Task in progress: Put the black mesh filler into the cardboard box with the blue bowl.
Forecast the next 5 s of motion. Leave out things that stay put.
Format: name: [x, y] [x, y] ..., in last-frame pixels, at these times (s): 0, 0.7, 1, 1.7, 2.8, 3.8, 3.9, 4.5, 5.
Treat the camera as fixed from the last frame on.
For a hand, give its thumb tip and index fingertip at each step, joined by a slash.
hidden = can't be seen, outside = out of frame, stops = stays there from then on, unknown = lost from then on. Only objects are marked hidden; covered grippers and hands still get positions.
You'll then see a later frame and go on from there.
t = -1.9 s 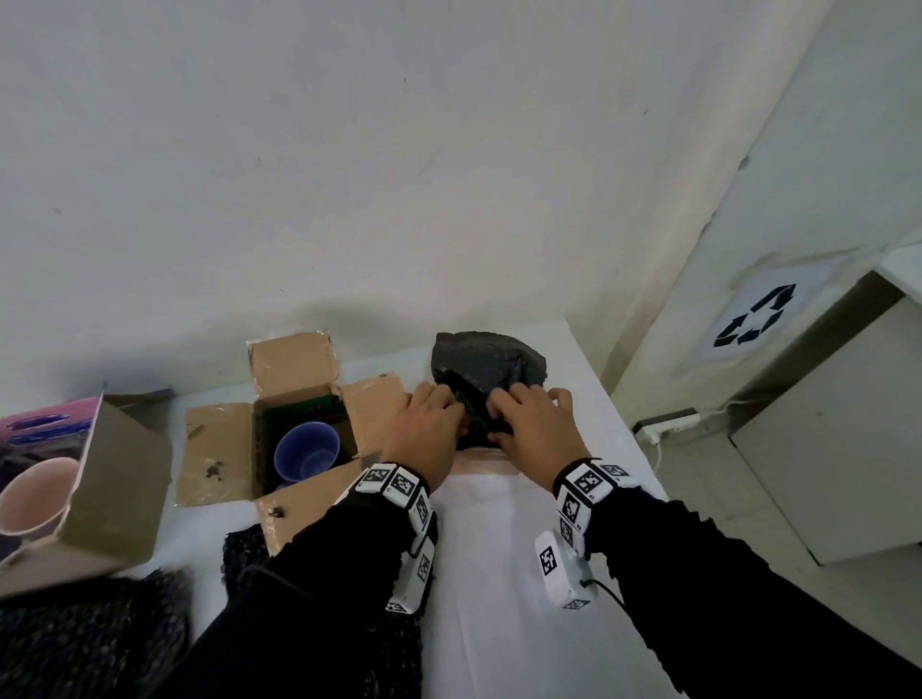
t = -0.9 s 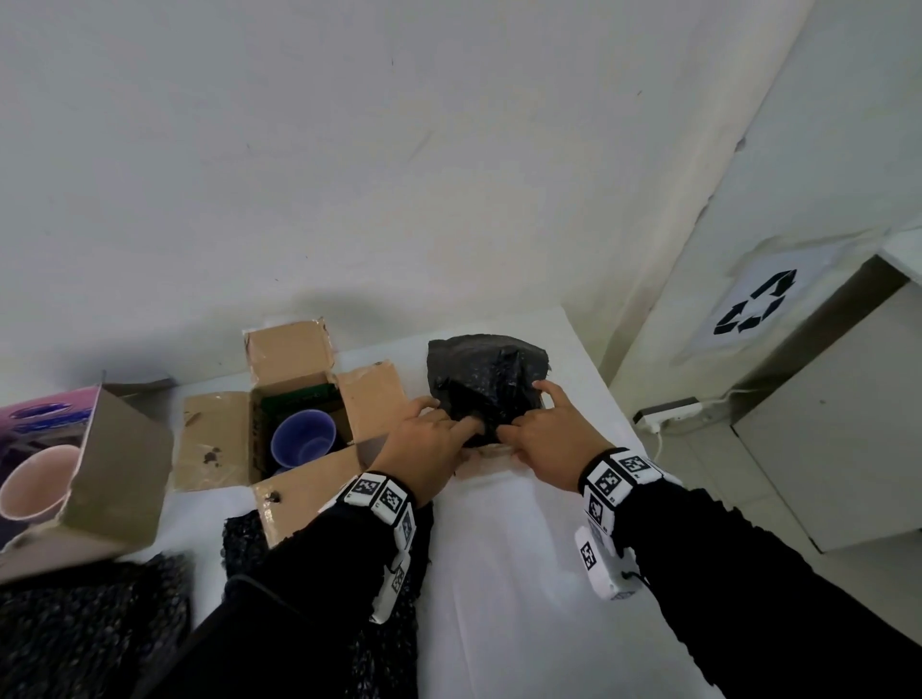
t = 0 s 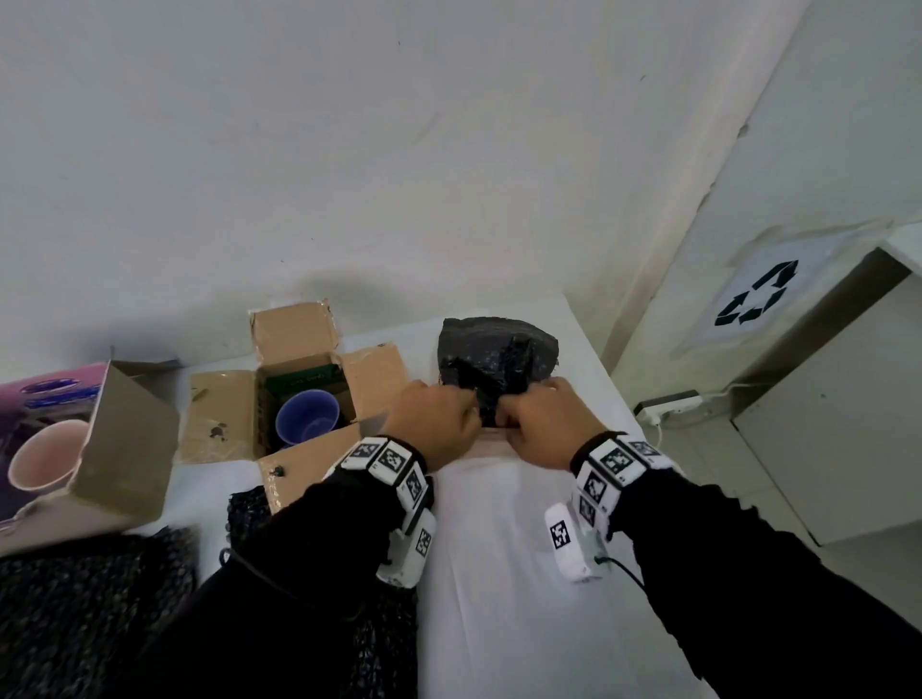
small cardboard box with orange-printed lid: [491, 440] [483, 392] [486, 391] [484, 389] [491, 400] [491, 403] [492, 403] [492, 413] [493, 418]
crumpled black filler sheet: [496, 363] [484, 367] [486, 378] [478, 385] [486, 400] [489, 403] [489, 403] [474, 423] [472, 427]
left hand: [475, 408]/[467, 416] [466, 382]/[459, 391] [465, 392]/[463, 379] [459, 387]/[457, 369] [465, 377]/[467, 376] [467, 461]/[461, 448] [460, 453]/[454, 443] [424, 451]/[436, 412] [455, 453]/[437, 415]
right hand: [513, 423]/[501, 421] [509, 393]/[498, 381] [501, 367]/[496, 367] [502, 383]/[503, 374] [501, 395]/[521, 399] [535, 462]/[538, 451] [526, 462]/[545, 458] [487, 408]/[460, 383] [487, 418]/[470, 387]

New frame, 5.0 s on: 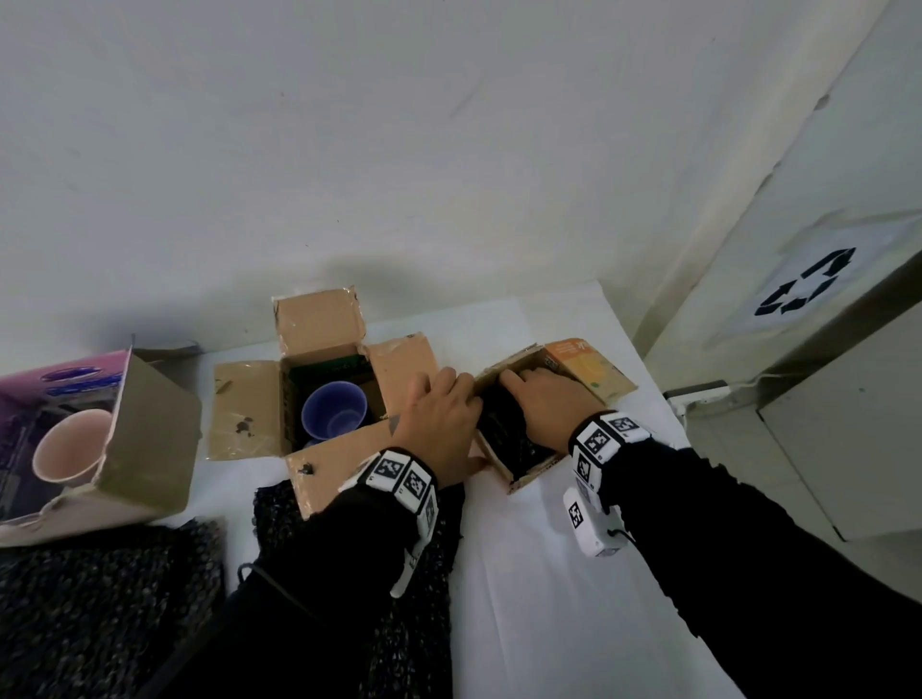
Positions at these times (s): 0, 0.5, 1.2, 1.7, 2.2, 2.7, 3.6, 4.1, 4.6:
crumpled black filler sheet: [507, 424] [526, 420] [536, 430] [543, 435] [543, 430] [558, 428] [543, 418] [547, 420] [541, 425]
left hand: [491, 452]/[470, 411] [508, 471]/[482, 424] [513, 447]/[527, 434] [521, 431]/[538, 383] [519, 434]/[538, 390] [564, 466]/[529, 440] [519, 479]/[531, 472] [513, 478]/[520, 464] [524, 485]/[521, 404]
right hand: [523, 415]/[504, 381] [549, 389]/[542, 381] [573, 425]/[568, 424] [567, 420]/[561, 380] [570, 422]/[564, 410] [593, 446]/[601, 447] [564, 486]/[548, 478] [568, 474]/[564, 468] [563, 427]/[584, 415]

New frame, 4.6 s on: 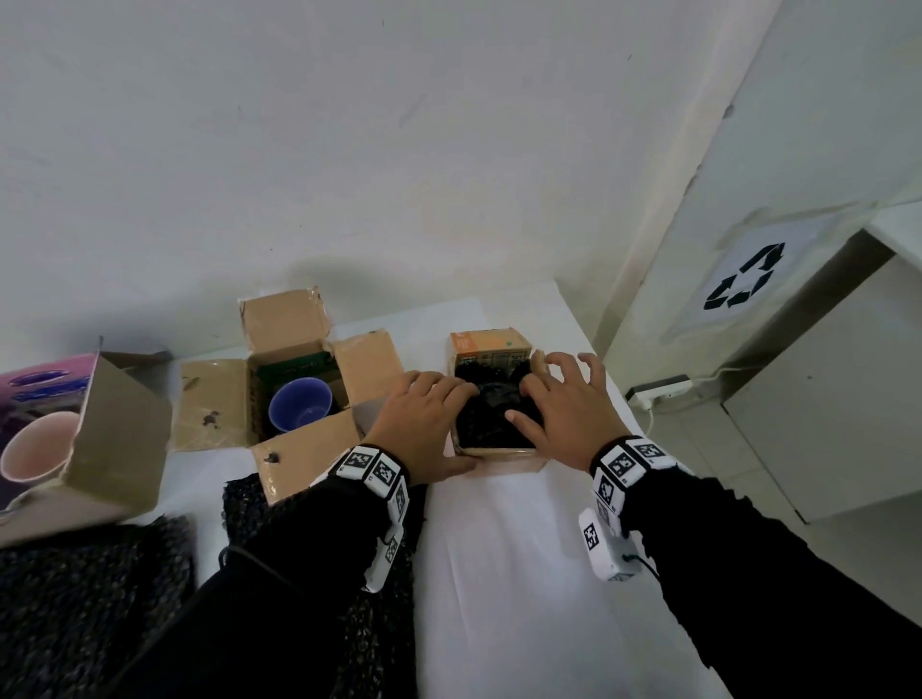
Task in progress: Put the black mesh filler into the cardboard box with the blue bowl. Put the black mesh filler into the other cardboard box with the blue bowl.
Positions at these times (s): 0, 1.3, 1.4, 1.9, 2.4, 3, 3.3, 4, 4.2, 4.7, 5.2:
small cardboard box with orange-printed lid: [496, 401] [503, 394] [504, 395] [507, 394] [504, 393] [503, 368] [505, 361] [521, 362] stops
crumpled black filler sheet: [491, 406] [493, 427] hidden hidden hidden hidden hidden hidden hidden hidden hidden
black mesh filler piece: hidden hidden hidden hidden hidden hidden hidden [298, 561] [281, 558] [292, 563] [295, 507]
left hand: [477, 463]/[474, 390] [482, 447]/[455, 369] [486, 449]/[456, 371] [497, 436]/[483, 408] [492, 450]/[481, 407] [489, 413]/[467, 359] [440, 442]/[458, 417] [278, 631]/[266, 571] [283, 601]/[268, 567] [250, 547]/[254, 562] [215, 506]/[194, 498]
right hand: [512, 409]/[534, 398] [528, 417]/[522, 421] [528, 438]/[522, 442] [540, 465]/[530, 458] [527, 446]/[557, 423] [555, 400]/[556, 390] [512, 409]/[507, 398] [315, 589]/[321, 554] [297, 565]/[316, 544] [331, 495]/[332, 497] [348, 421]/[358, 421]

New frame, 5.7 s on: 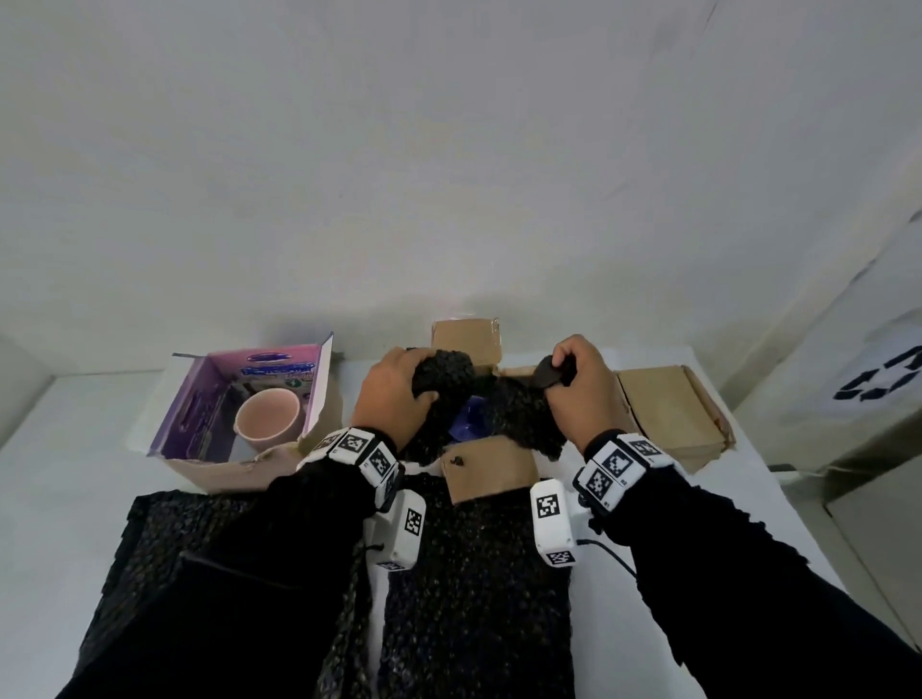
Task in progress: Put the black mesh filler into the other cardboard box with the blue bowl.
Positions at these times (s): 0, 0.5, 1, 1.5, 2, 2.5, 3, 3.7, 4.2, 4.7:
black mesh filler piece: [490, 396] [452, 397] [445, 390] [450, 387] [458, 369] [452, 392] [462, 385] stops
black mesh filler piece: hidden hidden hidden hidden hidden hidden hidden hidden [494, 524] [476, 515]
left hand: [432, 396]/[432, 356] [413, 398]/[420, 388] [452, 427]/[425, 402] [437, 403]/[442, 390] [437, 381]/[434, 375] [442, 408]/[443, 388] [446, 408]/[444, 397] [464, 469]/[441, 453] [453, 478]/[450, 449] [452, 498]/[440, 486]
right hand: [556, 379]/[555, 365] [488, 393]/[491, 384] [496, 373]/[484, 364] [456, 368]/[462, 345] [471, 367]/[469, 346] [463, 399]/[460, 389] [493, 400]/[484, 393] [511, 421]/[509, 416] [502, 560]/[508, 538] [503, 505]/[500, 497]

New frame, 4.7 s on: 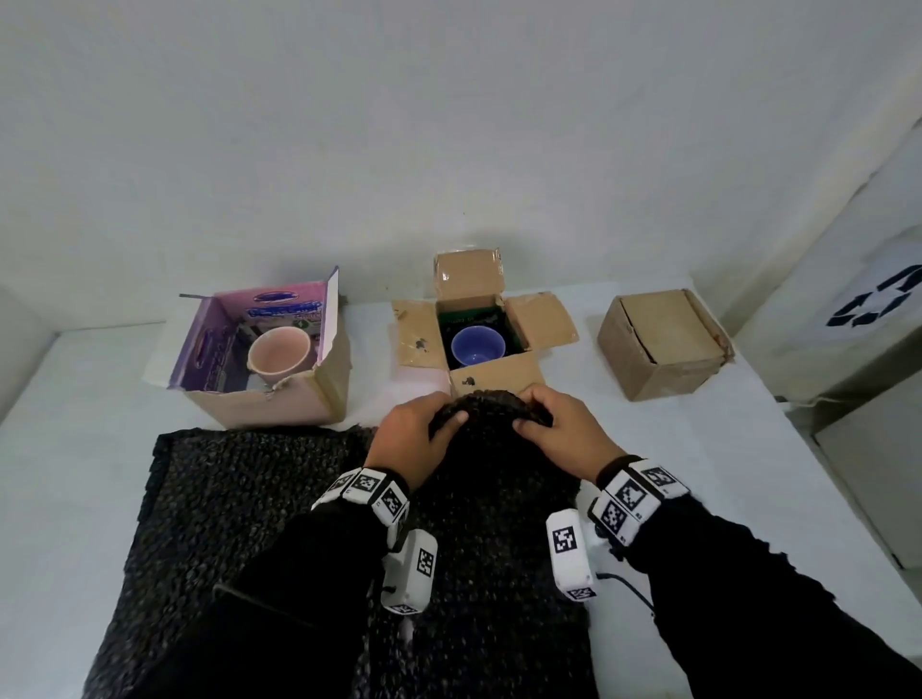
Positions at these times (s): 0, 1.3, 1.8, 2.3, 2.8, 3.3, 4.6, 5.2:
four-flap cardboard box with blue bowl: [480, 334] [480, 334] [480, 334] [474, 333] [474, 322] [477, 320] [466, 322] [465, 327]
black mesh filler piece: [490, 428] [493, 330] [491, 309] [485, 315] [491, 339] [486, 343] [480, 344] [493, 345]
left hand: [466, 412]/[453, 405] [462, 333]/[459, 329] [470, 305]/[459, 312] [503, 362]/[494, 370] [468, 342]/[463, 347] [461, 346]/[467, 336] [465, 349]/[468, 341] [475, 379]/[465, 371]
right hand: [515, 418]/[512, 411] [533, 320]/[516, 314] [512, 291]/[497, 293] [498, 316]/[506, 313] [510, 319]/[489, 326] [497, 336]/[518, 336] [484, 360]/[486, 355] [496, 324]/[505, 334]

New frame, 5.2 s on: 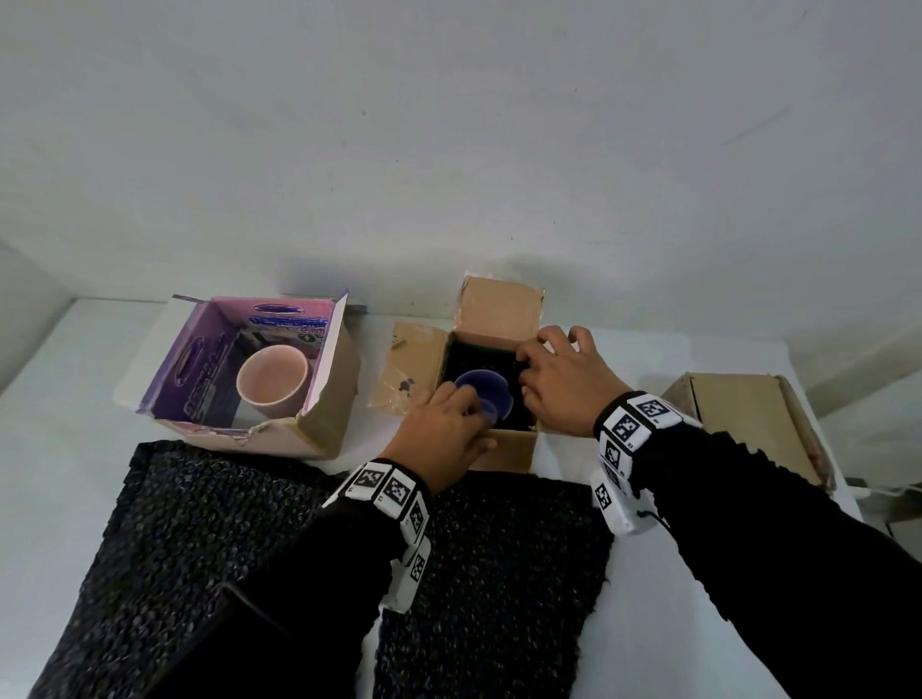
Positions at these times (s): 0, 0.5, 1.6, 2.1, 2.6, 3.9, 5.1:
black mesh filler piece: [519, 408] [521, 384] hidden hidden hidden hidden hidden
black mesh filler piece: [516, 515] [516, 515] [481, 576] [502, 544] [501, 501] [474, 393] [470, 387]
left hand: [489, 449]/[479, 435] [506, 440]/[497, 423] [477, 538]/[467, 453] [477, 510]/[469, 455] [462, 469]/[457, 428] [454, 403]/[459, 379] [448, 432]/[452, 420]
right hand: [526, 386]/[536, 393] [518, 375]/[528, 377] [531, 510]/[527, 499] [550, 479]/[552, 478] [564, 419]/[545, 424] [490, 363]/[494, 369] [476, 373]/[458, 358]

